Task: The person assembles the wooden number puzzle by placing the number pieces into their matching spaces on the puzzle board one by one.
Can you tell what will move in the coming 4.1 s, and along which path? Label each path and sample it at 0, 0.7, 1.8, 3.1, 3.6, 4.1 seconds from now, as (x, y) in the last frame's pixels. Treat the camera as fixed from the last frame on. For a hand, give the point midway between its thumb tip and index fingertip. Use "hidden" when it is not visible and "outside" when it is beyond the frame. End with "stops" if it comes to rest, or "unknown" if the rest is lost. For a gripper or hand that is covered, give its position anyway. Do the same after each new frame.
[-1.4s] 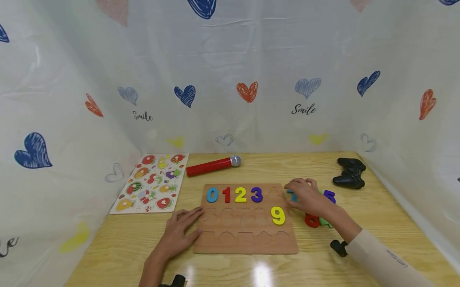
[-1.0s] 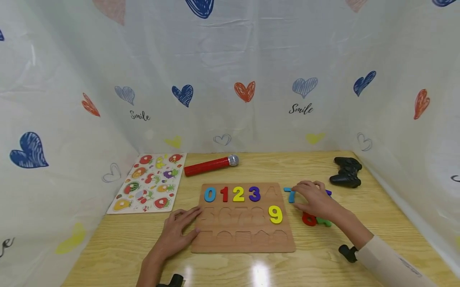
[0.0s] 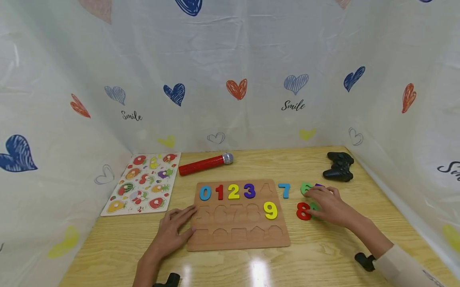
green number 4 piece: (315, 209) (315, 209) (320, 213) (302, 199) (291, 197) (285, 193)
right hand: (305, 206) (311, 214) (319, 214) (302, 202) (292, 199) (286, 196)

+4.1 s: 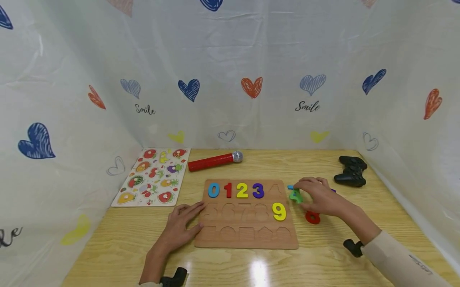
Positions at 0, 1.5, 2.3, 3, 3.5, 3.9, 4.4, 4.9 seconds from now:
green number 4 piece: (296, 195) (285, 193) (280, 191) (276, 190) stops
right hand: (296, 198) (283, 196) (278, 194) (275, 194) (274, 192) (278, 192) (293, 193) (306, 195)

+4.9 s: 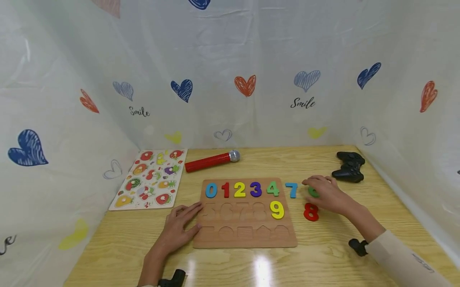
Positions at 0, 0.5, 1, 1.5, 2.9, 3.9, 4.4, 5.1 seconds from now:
purple number 5 piece: (326, 190) (326, 190) (326, 190) (329, 192) (328, 192) (316, 198) (309, 201) (296, 204)
right hand: (304, 193) (312, 194) (318, 194) (323, 194) (325, 195) (313, 201) (306, 203) (295, 206)

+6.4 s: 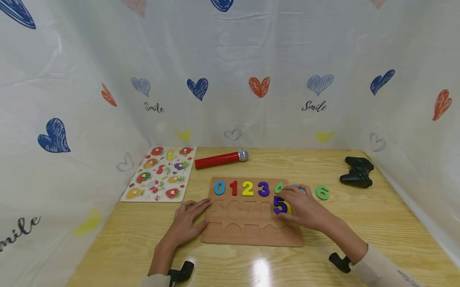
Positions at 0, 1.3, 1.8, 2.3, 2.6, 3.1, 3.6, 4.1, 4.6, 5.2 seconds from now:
purple number 5 piece: (280, 206) (256, 208) (246, 209) (237, 208) (232, 208) (226, 208) (223, 207) (219, 208) stops
right hand: (276, 209) (251, 212) (240, 211) (230, 211) (225, 210) (219, 210) (216, 208) (213, 210) (211, 209) (226, 207)

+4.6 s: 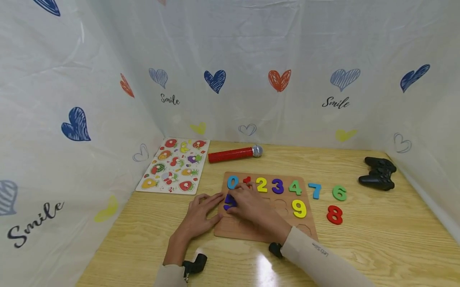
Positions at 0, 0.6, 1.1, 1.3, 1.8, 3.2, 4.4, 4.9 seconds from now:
right hand: (224, 205) (240, 203) (258, 203) (265, 203) (279, 203) (306, 202) (323, 199) (329, 198)

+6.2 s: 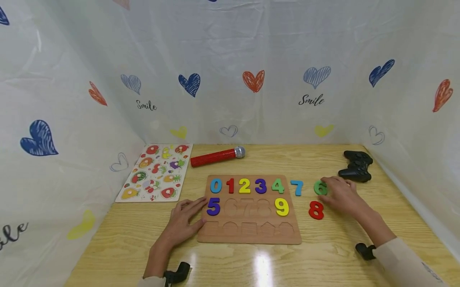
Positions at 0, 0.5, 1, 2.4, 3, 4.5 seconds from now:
green number 6 piece: (321, 187) (321, 188) (320, 189) (298, 194) (285, 197) (260, 203)
right hand: (319, 189) (319, 189) (319, 191) (298, 196) (285, 199) (259, 205)

